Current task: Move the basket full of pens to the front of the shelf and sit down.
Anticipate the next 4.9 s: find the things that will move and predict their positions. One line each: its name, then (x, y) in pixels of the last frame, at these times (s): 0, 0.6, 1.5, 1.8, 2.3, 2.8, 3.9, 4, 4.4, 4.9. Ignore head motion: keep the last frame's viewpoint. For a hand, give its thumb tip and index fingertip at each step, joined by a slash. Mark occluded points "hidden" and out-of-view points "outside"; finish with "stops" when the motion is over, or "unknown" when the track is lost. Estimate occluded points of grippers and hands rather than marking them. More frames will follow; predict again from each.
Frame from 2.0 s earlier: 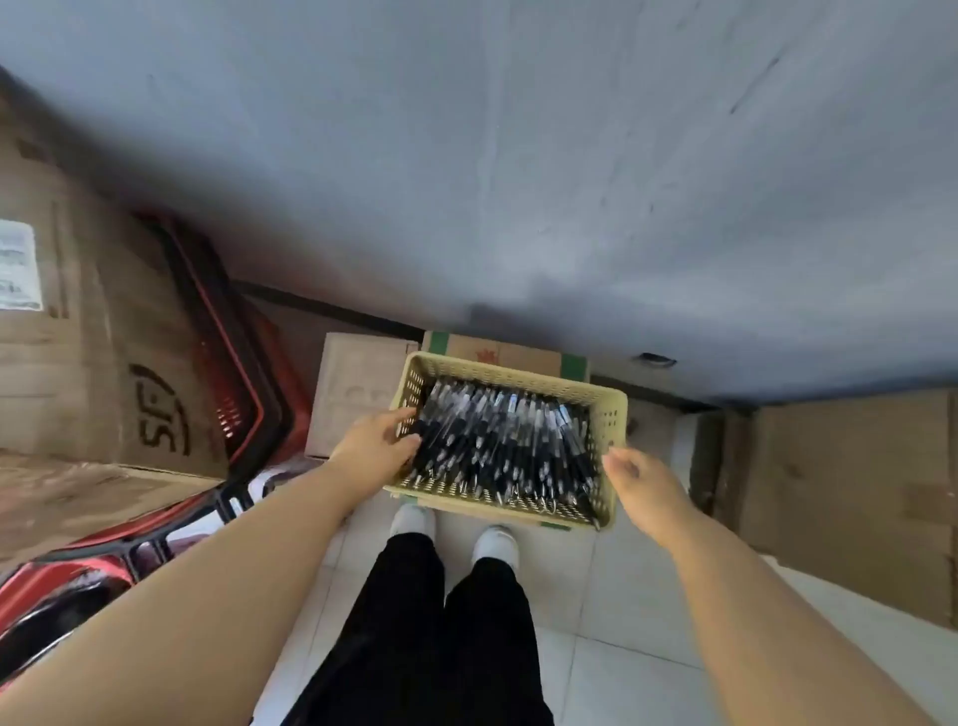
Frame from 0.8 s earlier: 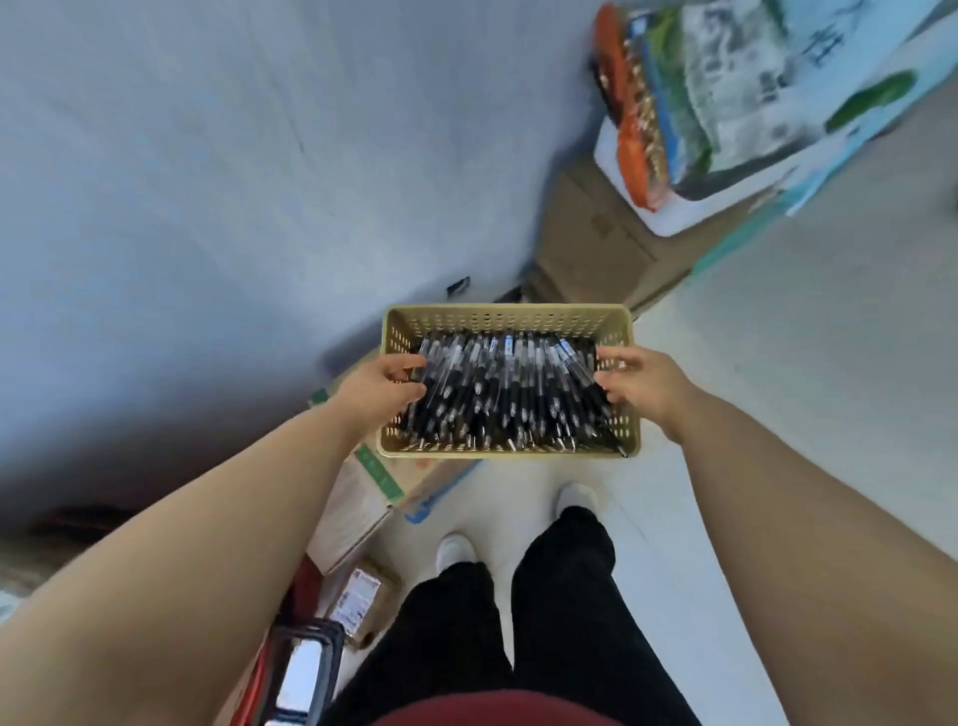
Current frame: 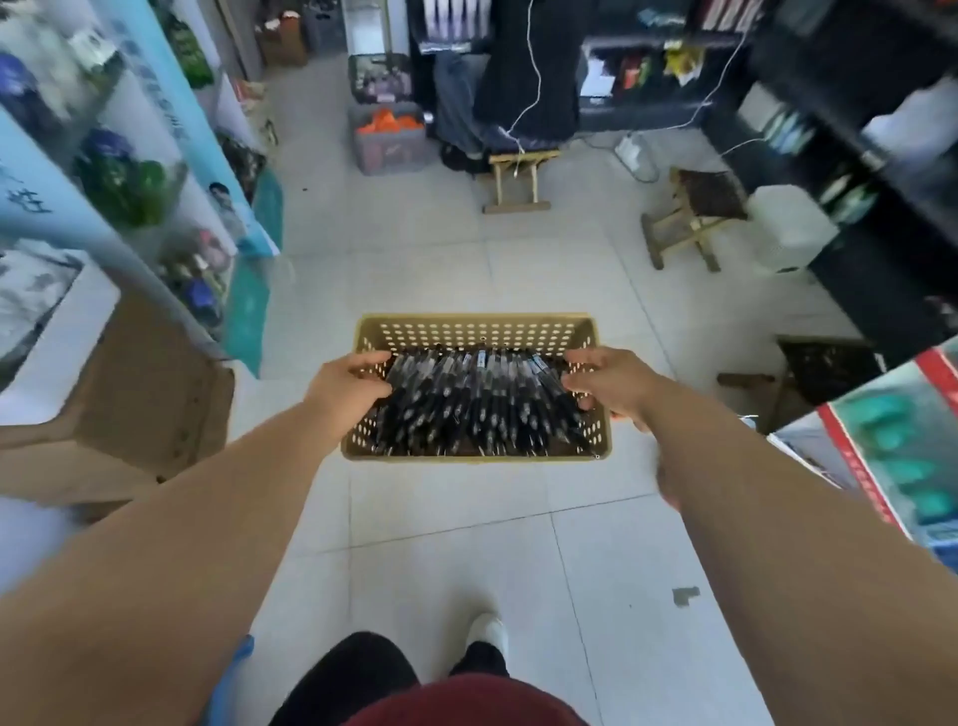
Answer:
yellow plastic basket of pens: (476, 388) (613, 232) (770, 95) (764, 97) (811, 59) (900, 46) (931, 73) (929, 83) (877, 140) (827, 181)
left hand: (390, 389)/(393, 351) (549, 204)/(557, 175) (716, 77)/(734, 60) (725, 73)/(738, 63) (782, 37)/(794, 34) (874, 19)/(882, 20) (920, 48)/(931, 53) (916, 58)/(925, 64) (861, 117)/(866, 123) (817, 161)/(822, 163)
right hand: (562, 380)/(563, 353) (686, 245)/(692, 238) (830, 105)/(832, 106) (820, 102)/(821, 106) (852, 73)/(856, 79) (931, 64)/(933, 69) (957, 95)/outside (955, 105)/outside (902, 158)/(904, 158) (846, 199)/(848, 197)

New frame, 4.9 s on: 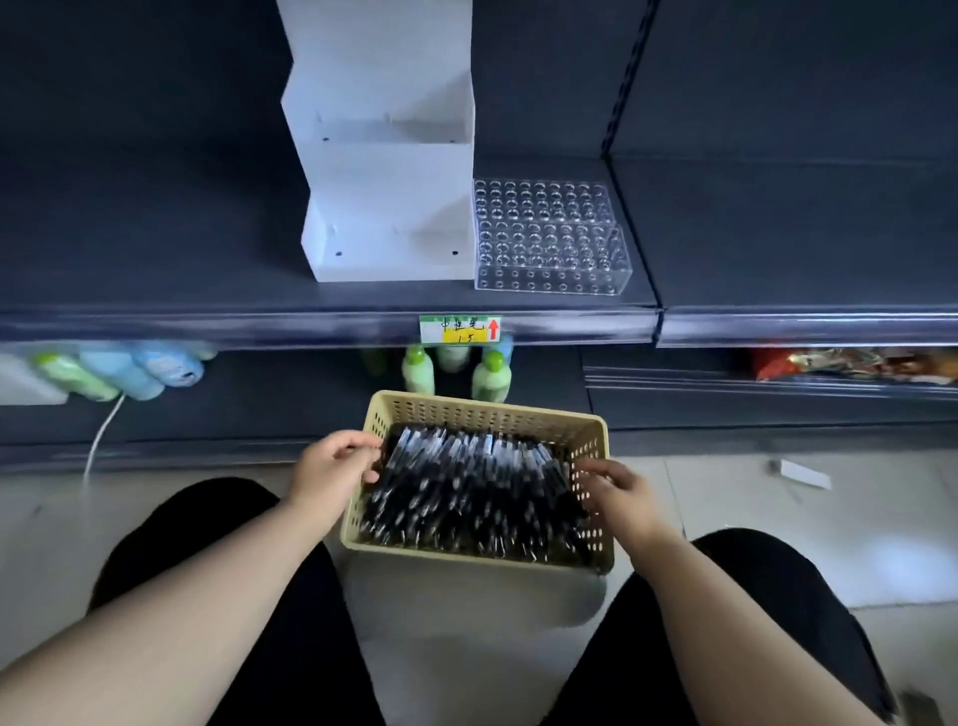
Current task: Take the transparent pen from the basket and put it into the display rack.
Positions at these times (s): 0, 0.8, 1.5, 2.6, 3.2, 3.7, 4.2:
yellow plastic basket of pens: (481, 484) (470, 493) (484, 459) (477, 479) (490, 467) stops
left hand: (368, 456)/(382, 447) (335, 511)/(350, 498) (349, 481)/(364, 450) (372, 476)/(386, 488) (465, 459)/(442, 454) (446, 462)/(417, 473) (465, 426)/(453, 433)
right hand: (579, 474)/(573, 466) (562, 479)/(555, 482) (564, 491)/(561, 492) (543, 466)/(541, 473) (476, 468)/(496, 466) (478, 472)/(503, 465) (508, 434)/(504, 428)

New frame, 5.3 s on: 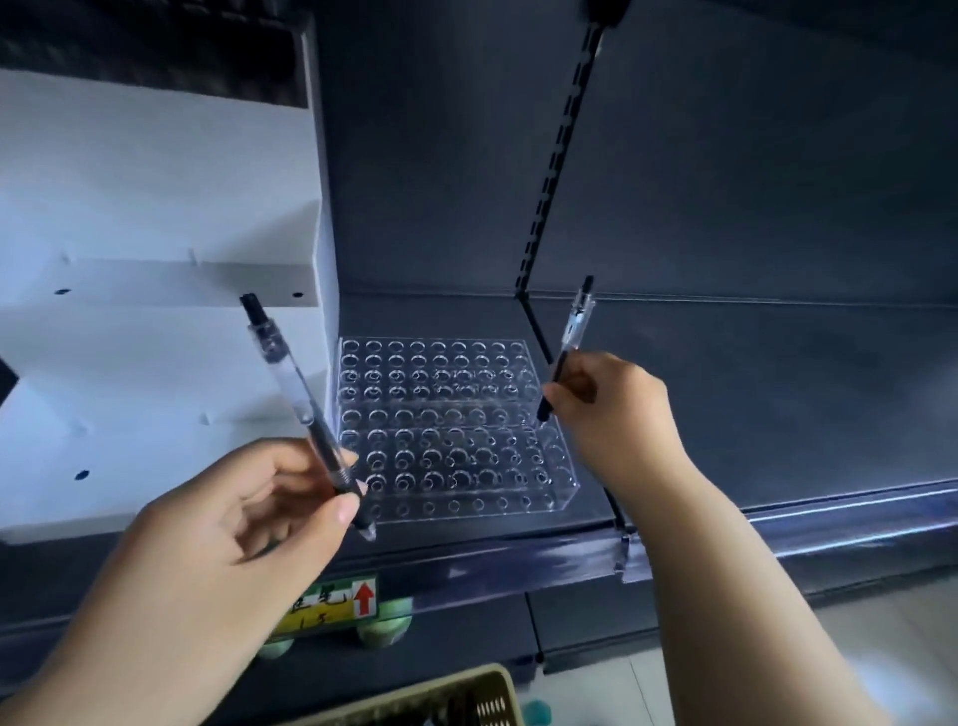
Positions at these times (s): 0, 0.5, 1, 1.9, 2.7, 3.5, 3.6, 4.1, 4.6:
transparent pen with black grip: (566, 349) (571, 375) (559, 374) hidden (558, 367) stops
transparent pen with black grip: (307, 415) (317, 433) (328, 453) (562, 373) (550, 387) (568, 385) stops
right hand: (553, 380)/(552, 383) (545, 402)/(547, 409) (543, 399)/(541, 390) (600, 412)/(595, 380) (585, 443)/(579, 412) outside outside outside outside

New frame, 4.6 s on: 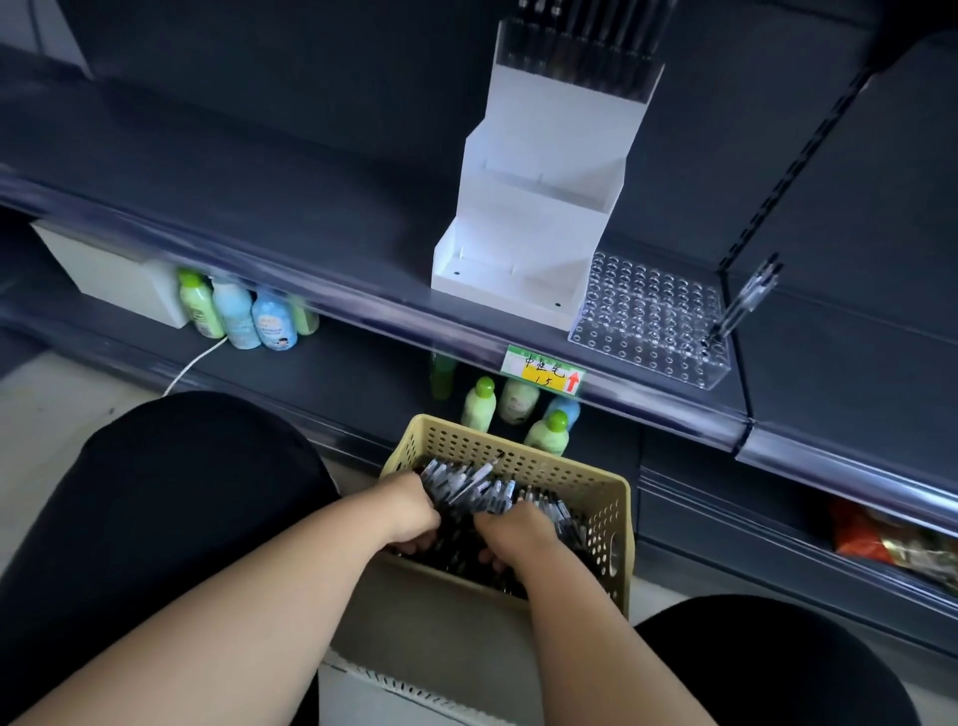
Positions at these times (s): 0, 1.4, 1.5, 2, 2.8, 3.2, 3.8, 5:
transparent pen with black grip: (501, 506) (828, 281) (806, 288) (745, 317) stops
transparent pen with black grip: (461, 491) (615, 208) (595, 230) (603, 254) (620, 266) (695, 262) (767, 323) (748, 333)
left hand: (423, 519)/(433, 533) (621, 262)/(608, 253) (603, 281)/(591, 272) (607, 303)/(604, 292) (618, 315)/(618, 301) (695, 323)/(698, 306) (734, 362)/(742, 351) (731, 358)/(719, 353)
right hand: (477, 519)/(482, 544) (787, 293)/(785, 305) (769, 308)/(768, 312) (719, 332)/(721, 344) (722, 339)/(720, 351) (746, 335)/(755, 347) (762, 356)/(760, 372) (736, 366)/(739, 382)

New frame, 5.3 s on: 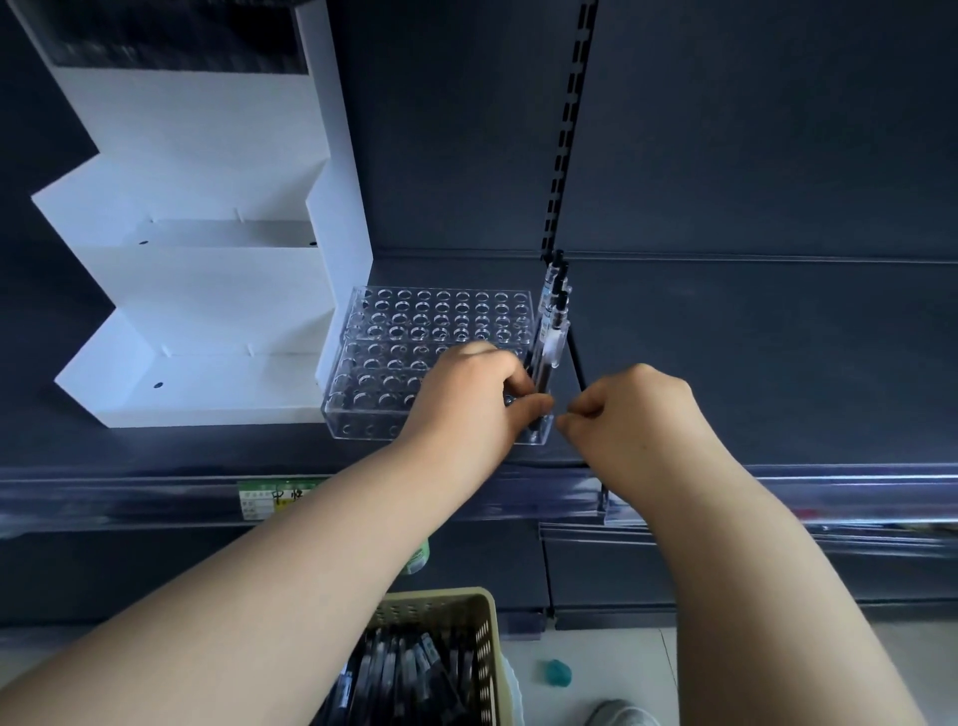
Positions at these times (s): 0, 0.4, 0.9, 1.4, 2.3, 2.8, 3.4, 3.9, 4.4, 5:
transparent pen with black grip: hidden hidden hidden hidden (353, 656) (404, 569) (472, 244) (498, 246) (515, 278) (523, 289)
transparent pen with black grip: hidden hidden hidden hidden (224, 660) (175, 612) (308, 291) (328, 312) (329, 310) (323, 304)
left hand: (551, 393)/(529, 393) (434, 449)/(437, 399) (217, 723)/(248, 681) (221, 721)/(262, 671) (224, 710)/(225, 659) (201, 645)/(178, 601) (331, 305)/(310, 293) (344, 321)/(334, 304) (343, 317)/(332, 294) (339, 309)/(325, 286)
right hand: (553, 406)/(568, 423) (487, 465)/(503, 462) (376, 710)/(387, 690) outside outside (339, 615)/(344, 630) (471, 201)/(490, 162) (519, 185)/(524, 175) (516, 206)/(533, 202) (525, 221)/(535, 220)

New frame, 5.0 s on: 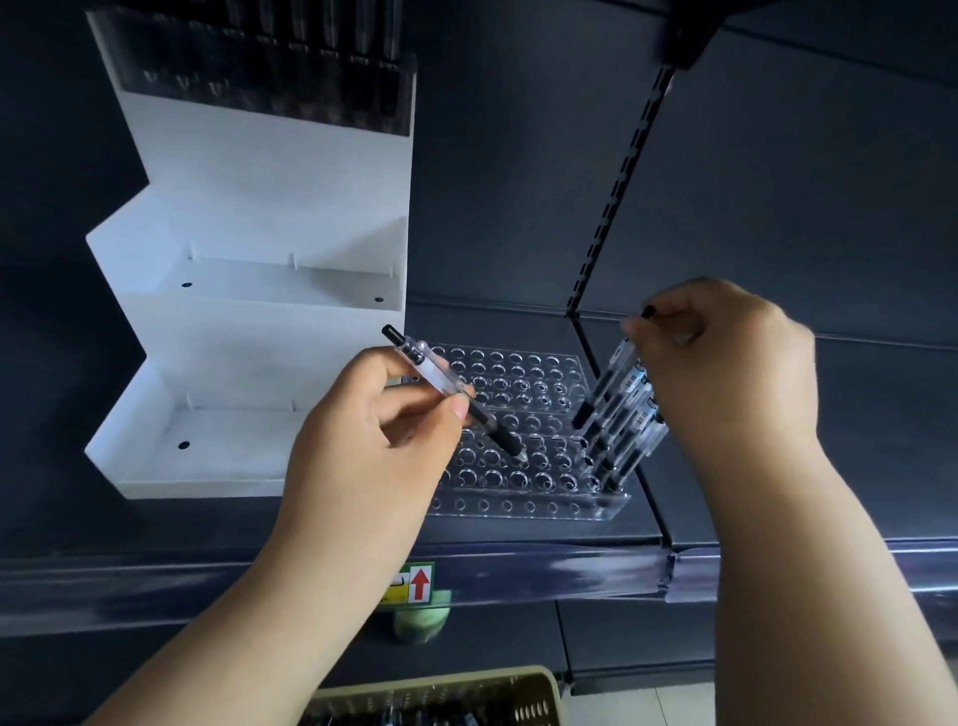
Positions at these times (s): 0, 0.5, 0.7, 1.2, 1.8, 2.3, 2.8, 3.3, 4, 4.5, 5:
transparent pen with black grip: (612, 370) (596, 389) (592, 390) (602, 376) (602, 376) (602, 376) hidden hidden hidden hidden hidden
transparent pen with black grip: (454, 392) (452, 390) (458, 396) (587, 366) (614, 394) (604, 399) hidden hidden hidden hidden hidden
left hand: (469, 398)/(457, 373) (466, 396)/(455, 371) (474, 399)/(466, 376) (591, 378)/(589, 345) (604, 403)/(603, 386) (592, 418)/(585, 404) (465, 502)/(481, 447) outside outside outside outside
right hand: (632, 310)/(638, 309) (623, 320)/(614, 322) (622, 324)/(606, 320) (668, 322)/(650, 316) (685, 344)/(660, 334) (670, 356)/(644, 343) (521, 491)/(492, 463) outside outside outside outside

